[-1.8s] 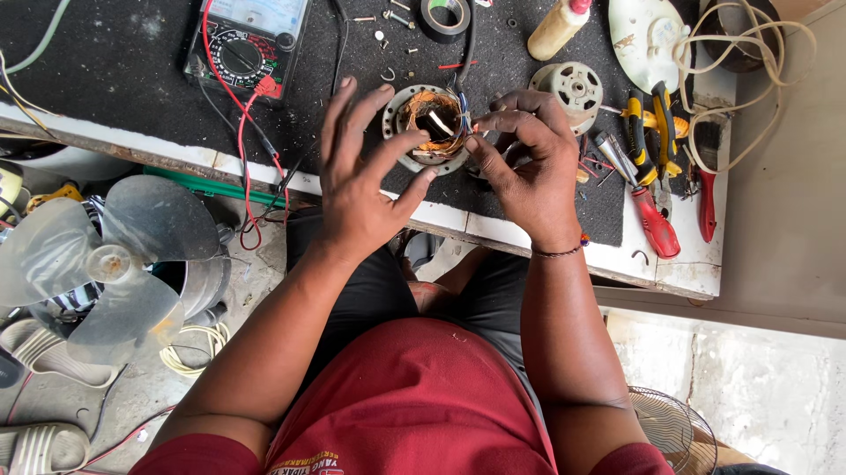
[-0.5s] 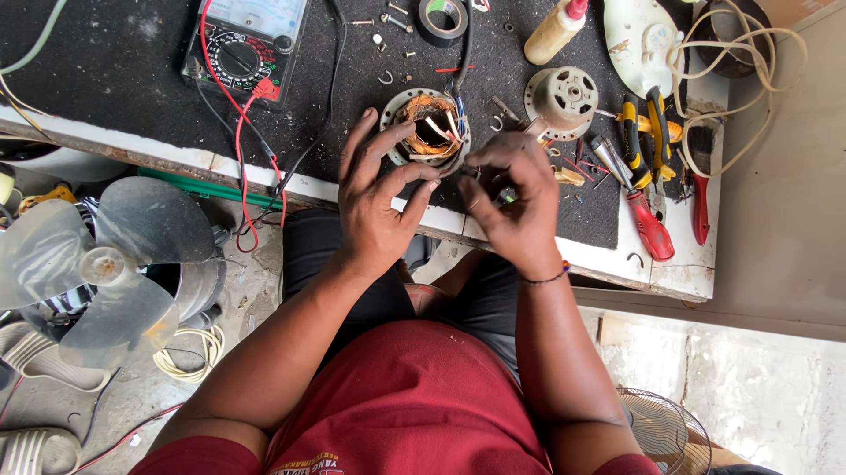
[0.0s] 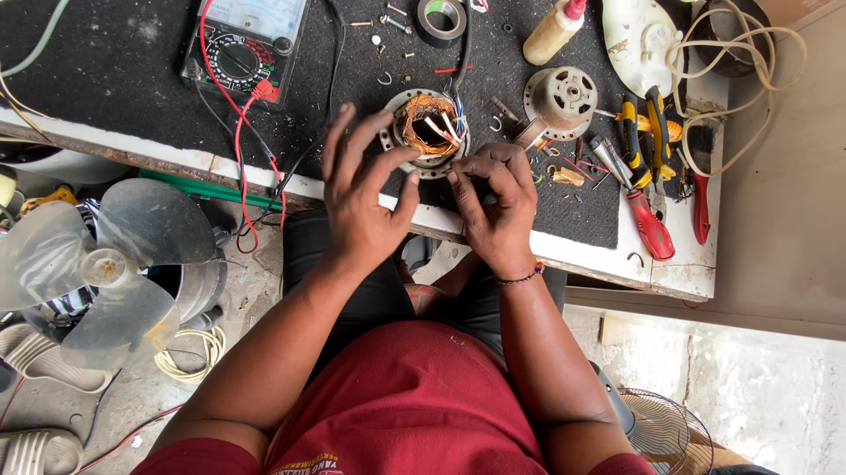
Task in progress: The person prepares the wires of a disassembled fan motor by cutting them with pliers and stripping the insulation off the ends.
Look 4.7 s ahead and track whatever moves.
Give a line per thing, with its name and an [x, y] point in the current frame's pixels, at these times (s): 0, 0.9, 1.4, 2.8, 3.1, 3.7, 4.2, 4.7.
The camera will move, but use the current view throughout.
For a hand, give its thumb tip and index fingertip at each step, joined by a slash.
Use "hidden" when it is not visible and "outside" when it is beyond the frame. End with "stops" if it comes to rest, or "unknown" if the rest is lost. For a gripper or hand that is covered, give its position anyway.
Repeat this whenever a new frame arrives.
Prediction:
thin pale motor wire: [447, 162] [441, 156] [439, 167] [435, 159] [459, 141] [456, 97] [458, 100] [453, 71]
left hand: [415, 170]/[417, 160] [416, 156]/[420, 153] [431, 182]/[430, 184] [409, 168]/[409, 143] [420, 90]/[428, 72] [441, 85]/[457, 80] [460, 81]/[458, 78] [456, 74]/[450, 40]
right hand: [454, 169]/[455, 161] [463, 167]/[465, 164] [466, 162]/[476, 156] [453, 171]/[464, 146] [468, 170]/[475, 154] stops

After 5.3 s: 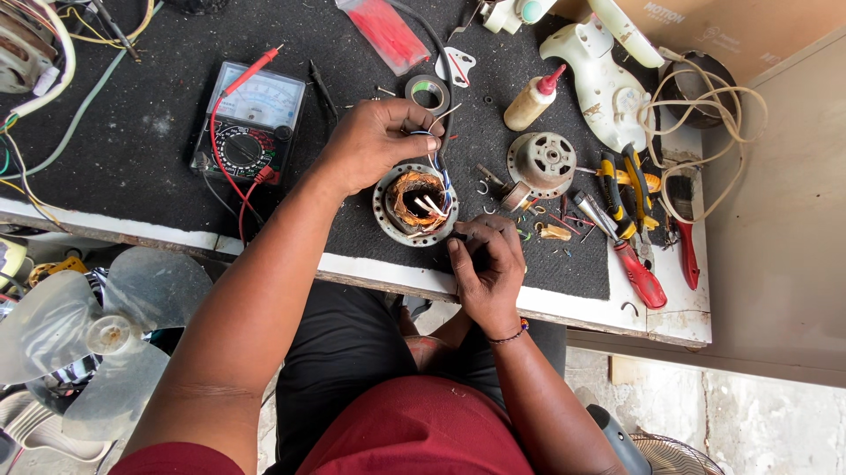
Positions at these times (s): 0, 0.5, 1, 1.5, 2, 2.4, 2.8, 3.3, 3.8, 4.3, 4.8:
thin pale motor wire: [434, 131] [427, 132] [428, 132] [423, 135] [417, 138] [414, 141] [416, 142] [416, 141] [414, 138] [413, 137] [419, 144]
left hand: [438, 146]/[441, 127] [436, 134]/[436, 125] [437, 135]/[435, 126] [429, 135]/[429, 124] [429, 146]/[426, 133] [429, 156]/[426, 148] [431, 156]/[429, 149] [424, 133]/[429, 130] [419, 127]/[425, 121] [413, 133]/[422, 112] [413, 132]/[418, 105]
right hand: [452, 240]/[458, 226] [453, 240]/[457, 226] [452, 239]/[458, 227] [455, 237]/[461, 225] [473, 176]/[463, 164] [452, 179]/[451, 170] [452, 182]/[447, 171] [456, 178]/[453, 168] [469, 180]/[469, 171] [485, 138]/[468, 126] [513, 130]/[487, 75]

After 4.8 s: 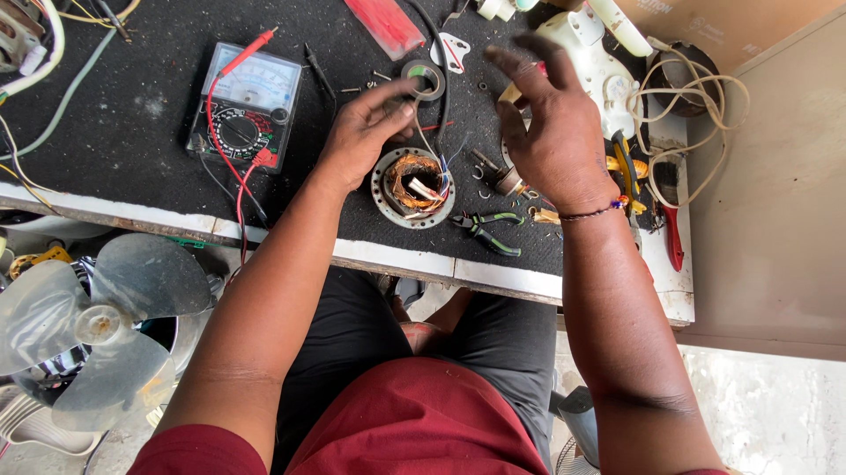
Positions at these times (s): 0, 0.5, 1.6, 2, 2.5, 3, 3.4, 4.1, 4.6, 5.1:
thin pale motor wire: [419, 127] [429, 149] [439, 203] [438, 201] [434, 201] [430, 200] [432, 203] [442, 194] stops
left hand: [413, 114]/[418, 87] [410, 135]/[426, 92] [430, 212]/[442, 192] [422, 211]/[430, 203] [417, 209]/[425, 198] [417, 207]/[421, 185] [416, 209]/[415, 175] [426, 202]/[423, 173] [454, 205]/[451, 193] [452, 204]/[444, 203]
right hand: [513, 111]/[489, 54] [462, 207]/[465, 179] [449, 205]/[439, 193] [450, 205]/[454, 177] [442, 211]/[440, 187] [439, 214]/[438, 189] [433, 213]/[440, 189] [450, 200]/[455, 191] [449, 207]/[455, 198] [443, 208]/[448, 197]

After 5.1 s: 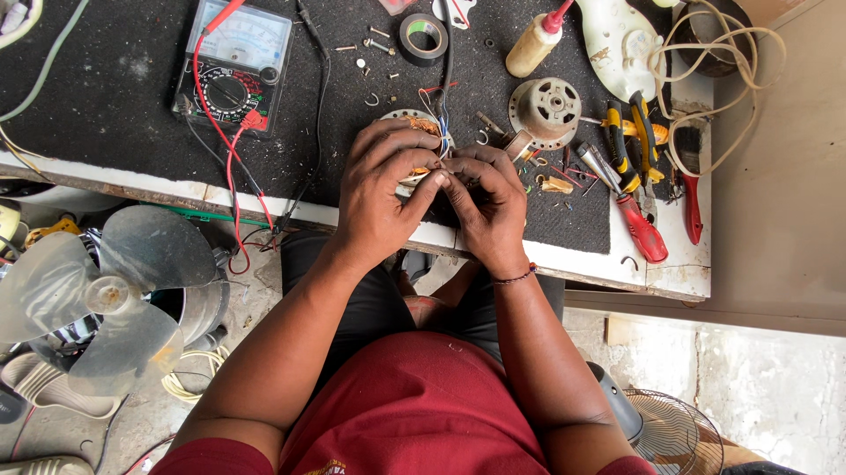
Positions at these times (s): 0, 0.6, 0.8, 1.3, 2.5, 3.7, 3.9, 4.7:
thin pale motor wire: [443, 164] [445, 171] [442, 181] [445, 191] [431, 177] stops
left hand: [449, 169]/[441, 168] [441, 177]/[438, 177] [441, 189]/[438, 184] [438, 208]/[441, 198] [417, 185]/[408, 184] [430, 201]/[422, 195] [431, 194]/[422, 189] [427, 183]/[419, 183]
right hand: [441, 174]/[447, 162] [448, 173]/[453, 153] [436, 192]/[451, 170] [449, 203]/[461, 197] [453, 192]/[461, 185] [444, 195]/[459, 186] [447, 190]/[455, 188] [442, 192]/[453, 183]

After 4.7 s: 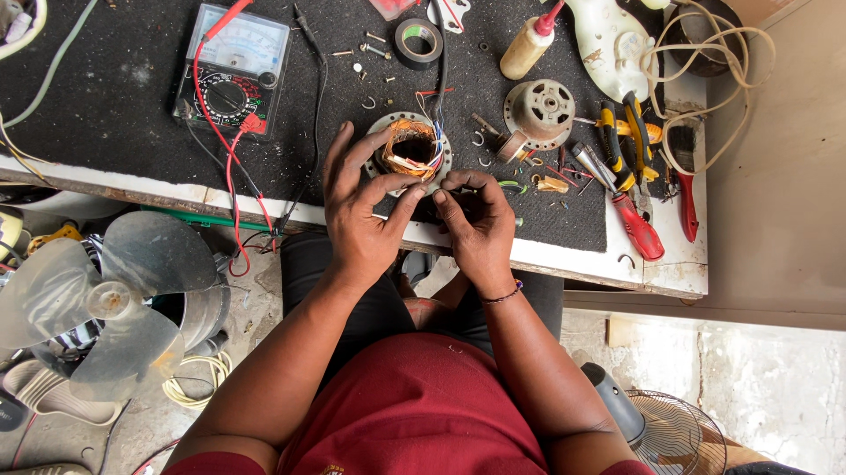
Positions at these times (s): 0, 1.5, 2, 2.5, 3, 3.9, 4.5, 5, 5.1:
left hand: [422, 183]/[414, 182] [413, 178]/[413, 175] [407, 178]/[408, 177] [404, 177]/[406, 174] [405, 178]/[407, 178] [394, 193]/[399, 191] [492, 390]/[448, 340] [440, 355]/[402, 326] [392, 377]/[356, 354]
right hand: [438, 191]/[448, 182] [435, 170]/[436, 166] [433, 173]/[434, 170] [428, 178]/[434, 165] [436, 174]/[432, 167] [457, 188]/[460, 177] [515, 168]/[525, 162] [495, 163]/[506, 157] [491, 161]/[501, 153]

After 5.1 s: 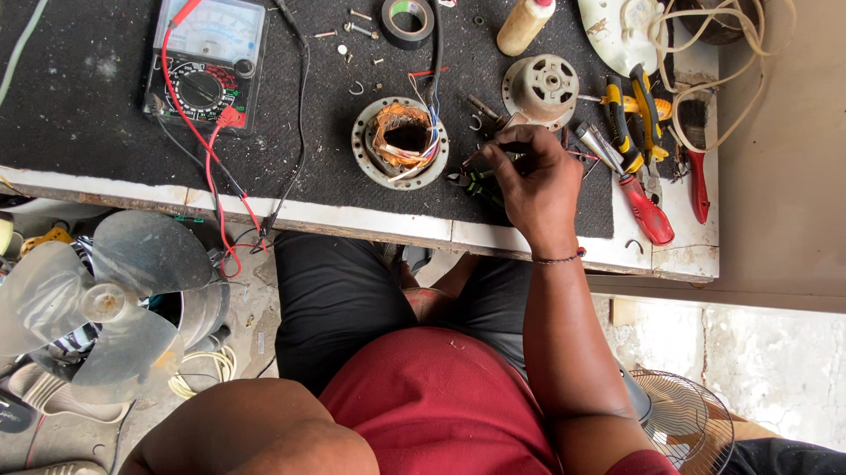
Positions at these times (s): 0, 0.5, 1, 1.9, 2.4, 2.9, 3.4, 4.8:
thin pale motor wire: [410, 172] [410, 172] [410, 172] [423, 170] [433, 173] [434, 177] [431, 177] [417, 188]
left hand: [389, 395]/[349, 373] [392, 175]/[397, 155] [408, 147]/[415, 135] [405, 173]/[405, 158] [434, 165]/[436, 164] [423, 168]/[428, 168] [423, 174]/[426, 175] [418, 199]/[407, 196]
right hand: [489, 150]/[500, 141] [478, 156]/[481, 146] [438, 173]/[443, 159] [444, 172]/[449, 172] [446, 173]/[451, 169] [448, 173]/[454, 166] [444, 170]/[446, 163] [431, 195]/[427, 198]

